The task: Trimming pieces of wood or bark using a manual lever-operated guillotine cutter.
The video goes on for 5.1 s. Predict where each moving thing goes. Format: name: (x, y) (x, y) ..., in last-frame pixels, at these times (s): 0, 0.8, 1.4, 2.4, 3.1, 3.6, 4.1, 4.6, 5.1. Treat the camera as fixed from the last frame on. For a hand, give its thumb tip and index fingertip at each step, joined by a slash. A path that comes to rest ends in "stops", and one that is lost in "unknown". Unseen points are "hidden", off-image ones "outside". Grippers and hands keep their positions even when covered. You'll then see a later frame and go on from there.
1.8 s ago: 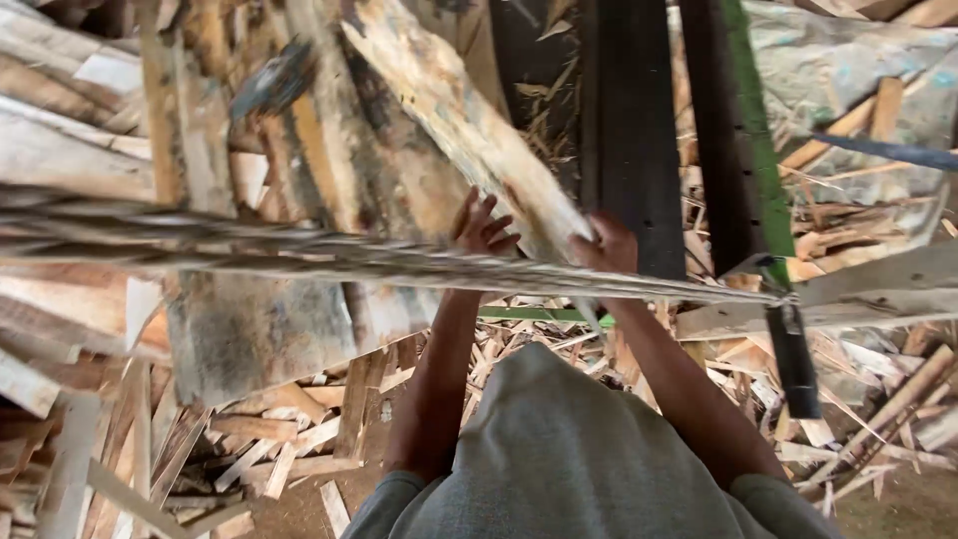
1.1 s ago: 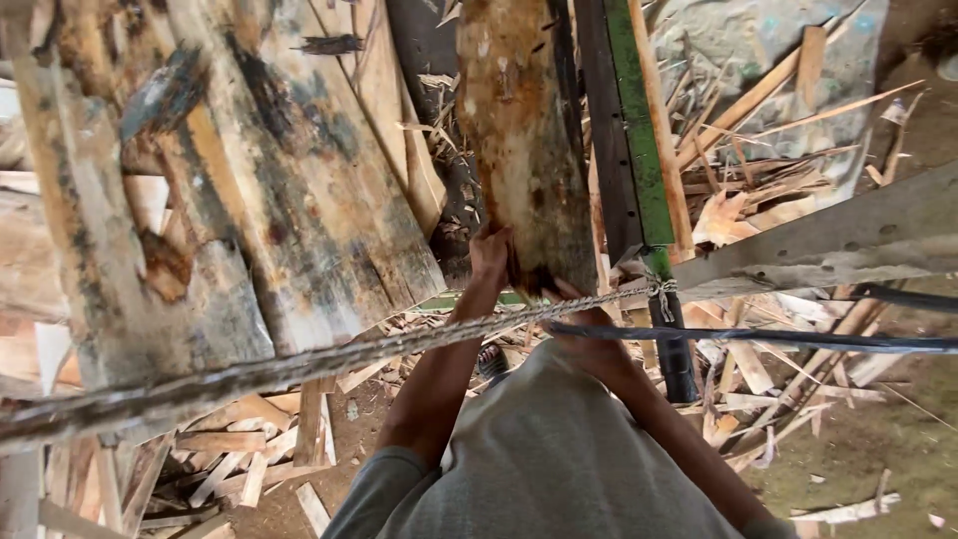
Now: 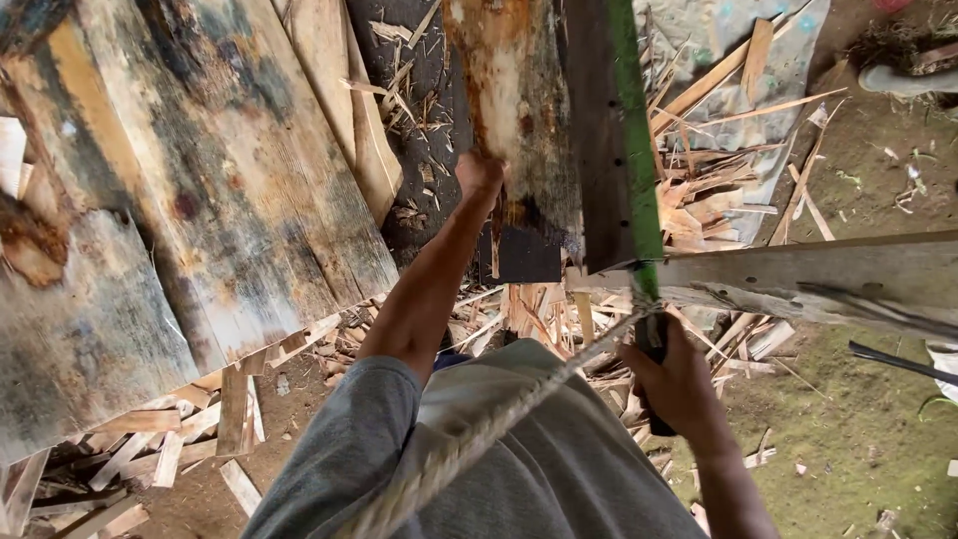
narrow orange-stained veneer strip: (509, 97) (467, 92) (481, 39) (481, 21) outside (450, 7) (461, 35) (492, 72) (496, 97)
green guillotine blade lever: (614, 135) (602, 137) (606, 117) (623, 108) (616, 105) (620, 106) (606, 116) (610, 123) (605, 140)
left hand: (502, 162)/(490, 159) (458, 186)/(446, 183) (433, 136)/(434, 122) (454, 134)/(450, 113) (483, 76)/(476, 57) (460, 125)/(451, 119) (521, 188)/(471, 153) (459, 172)/(471, 172) (463, 175)/(449, 144)
right hand: (622, 349)/(641, 339) (603, 347)/(626, 341) (624, 357)/(629, 339) (637, 398)/(636, 383) (637, 376)/(642, 366) (636, 371)/(642, 365) (622, 362)/(617, 355) (630, 351)/(630, 351) (608, 377)/(618, 348)

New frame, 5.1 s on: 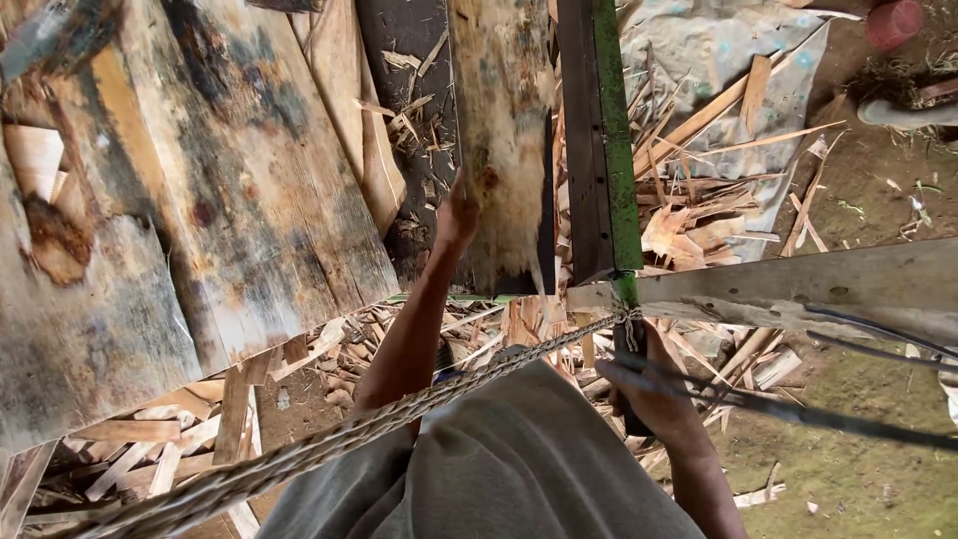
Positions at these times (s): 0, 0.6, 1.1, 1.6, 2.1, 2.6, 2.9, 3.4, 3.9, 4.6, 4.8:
narrow orange-stained veneer strip: (501, 120) (520, 127) (517, 129) (515, 132) (504, 135) (500, 120) (453, 141) (413, 179) (301, 167) (329, 162) (327, 168)
green guillotine blade lever: (599, 150) (595, 159) (591, 167) (593, 171) (568, 175) (594, 162) (590, 165) (595, 173) (601, 184) (579, 193) (565, 188)
left hand: (468, 189)/(457, 160) (498, 183)/(478, 151) (489, 177)/(474, 139) (484, 178)/(469, 145) (479, 168)/(464, 137) (467, 189)/(462, 168) (412, 207)/(409, 191) (412, 203)/(430, 211) (283, 204)/(278, 197) (287, 194)/(274, 188) (288, 195)/(283, 186)
right hand: (601, 374)/(611, 347) (598, 354)/(622, 325) (593, 352)/(613, 332) (595, 353)/(619, 327) (553, 342)/(570, 329) (596, 355)/(616, 341) (598, 360)/(616, 348) (597, 359)/(618, 348) (604, 361)/(625, 359) (577, 362)/(591, 351) (553, 360)/(567, 350)

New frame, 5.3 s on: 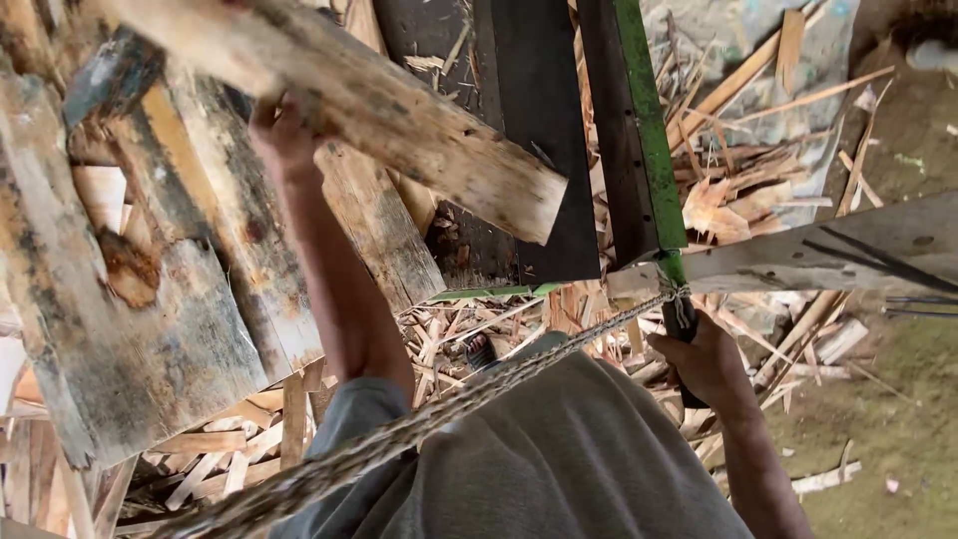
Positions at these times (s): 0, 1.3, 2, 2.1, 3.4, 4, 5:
narrow orange-stained veneer strip: (337, 90) (521, 176) (429, 188) (374, 229) (383, 178) (411, 168) (519, 178)
green guillotine blade lever: (635, 135) (639, 148) (623, 165) (627, 165) (696, 166) (644, 163) (643, 164)
left hand: (285, 84)/(303, 98) (553, 227)/(511, 192) (442, 185)/(444, 173) (382, 181)/(373, 177) (375, 145)/(379, 130) (369, 144)/(371, 139) (512, 269)/(501, 262)
right hand: (654, 336)/(668, 333) (653, 330)/(673, 326) (649, 343)/(664, 319) (656, 344)/(649, 330) (708, 306)/(737, 269) (650, 325)/(669, 307) (654, 334)/(674, 312)

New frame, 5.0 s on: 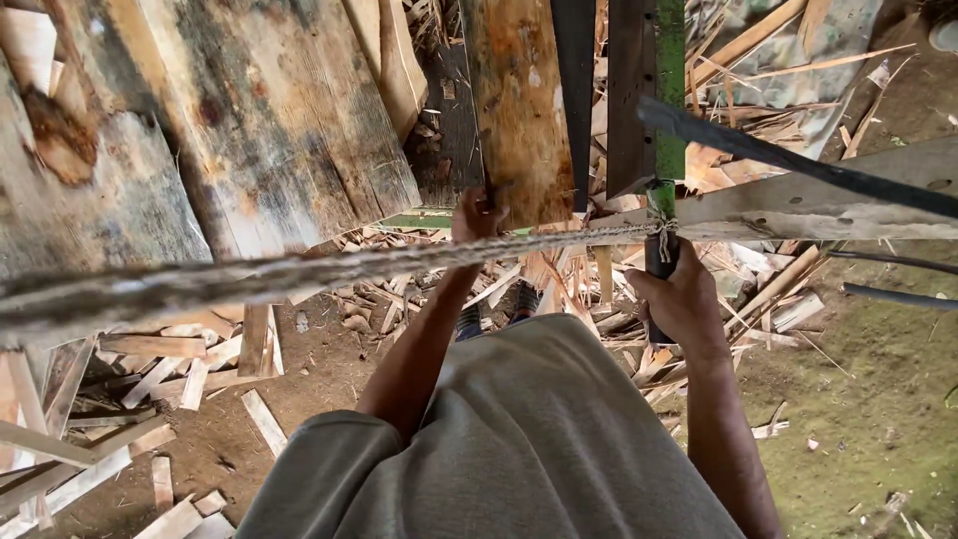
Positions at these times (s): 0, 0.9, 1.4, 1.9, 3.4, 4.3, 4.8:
narrow orange-stained veneer strip: (518, 105) (532, 66) (541, 65) (556, 55) (485, 49) hidden hidden
green guillotine blade lever: (650, 90) (637, 73) (613, 65) (638, 65) (525, 34) (547, 87) (516, 70)
left hand: (499, 203)/(488, 194) (518, 148)/(499, 111) (523, 140)/(508, 104) (541, 111)/(519, 76) (481, 168)/(480, 155) (235, 184)/(229, 184) (375, 213)/(358, 171)
right hand: (631, 272)/(654, 254) (622, 275)/(645, 242) (613, 276)/(646, 241) (621, 277)/(645, 254) (616, 263)/(635, 250) (640, 265)/(657, 258) (634, 266)/(679, 250)

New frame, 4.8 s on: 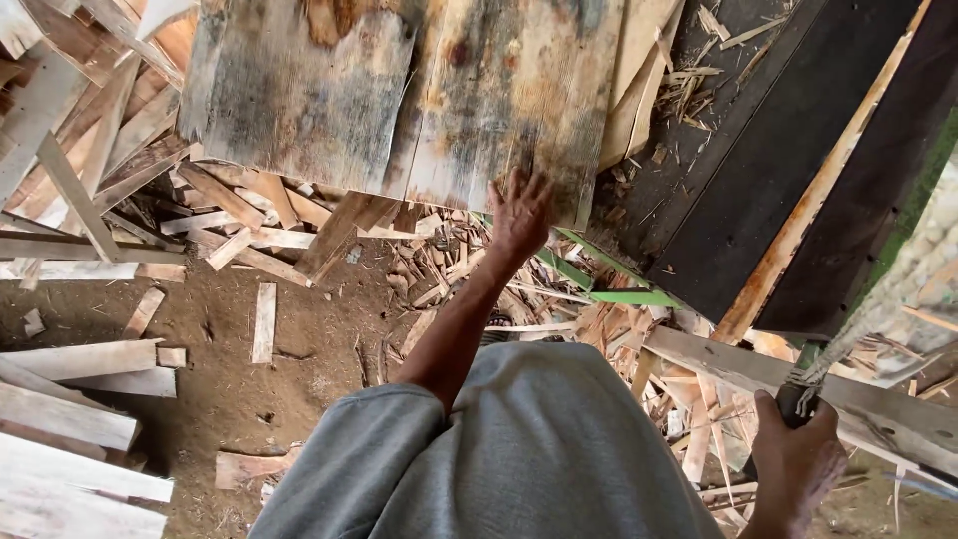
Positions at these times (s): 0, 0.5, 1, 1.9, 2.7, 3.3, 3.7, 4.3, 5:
green guillotine blade lever: (891, 210) (919, 158) stops
wide tapered veneer sheet with dark stains: (516, 75) (526, 49) (541, 52) (559, 40) (580, 43) (641, 15) (672, 50) (680, 75) (675, 99)
gray-stained veneer sheet with knot hole: (314, 52) (314, 52) (314, 52) (354, 36) (369, 33) (364, 31) (355, 55) (358, 44) (390, 42)
left hand: (540, 213)/(553, 171) (560, 189)/(559, 161) (473, 183)/(435, 162) (424, 183)/(424, 189) (424, 154)/(431, 144) (400, 181)/(414, 175) (392, 203)/(405, 196) (382, 204)/(390, 196) (411, 197)/(425, 190)
right hand: (758, 402)/(808, 413) (650, 294)/(651, 280) (582, 197)/(591, 199) (583, 181)/(580, 184) (608, 162)/(617, 157) (696, 145)/(706, 139) (736, 171)/(774, 158) (727, 248)/(727, 253) (683, 269)/(691, 280)

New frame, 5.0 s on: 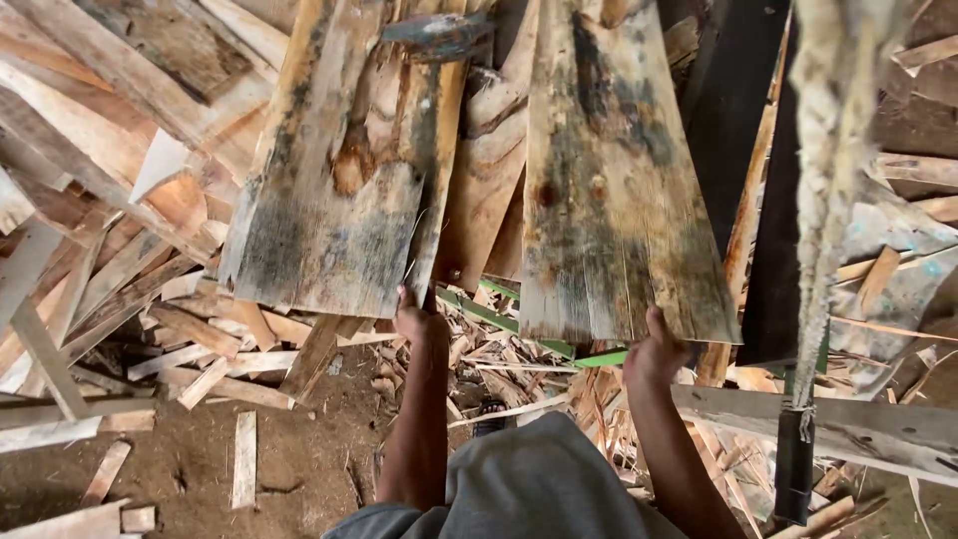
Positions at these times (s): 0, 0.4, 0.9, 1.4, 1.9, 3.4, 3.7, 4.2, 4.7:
wide tapered veneer sheet with dark stains: (614, 165) (602, 161) (604, 172) (645, 233) (662, 221) (573, 211) (570, 210) (595, 221) (627, 245)
gray-stained veneer sheet with knot hole: (356, 157) (357, 155) (357, 155) (361, 144) (345, 217) (369, 148) stops
left hand: (394, 288)/(406, 279) (479, 289)/(475, 288) (482, 236)/(484, 236) (470, 204)/(445, 177) (468, 204)/(449, 178) (523, 340)/(549, 336) (471, 345)/(504, 338) (489, 341)/(488, 312) (527, 364)/(531, 330)
right hand: (657, 313)/(667, 321) (637, 309)/(641, 302) (638, 326)/(642, 318) (661, 397)/(656, 382) (667, 442)/(667, 433) (600, 385)/(662, 358) (580, 380)/(586, 367) (617, 405)/(620, 388) (612, 430)/(609, 410)

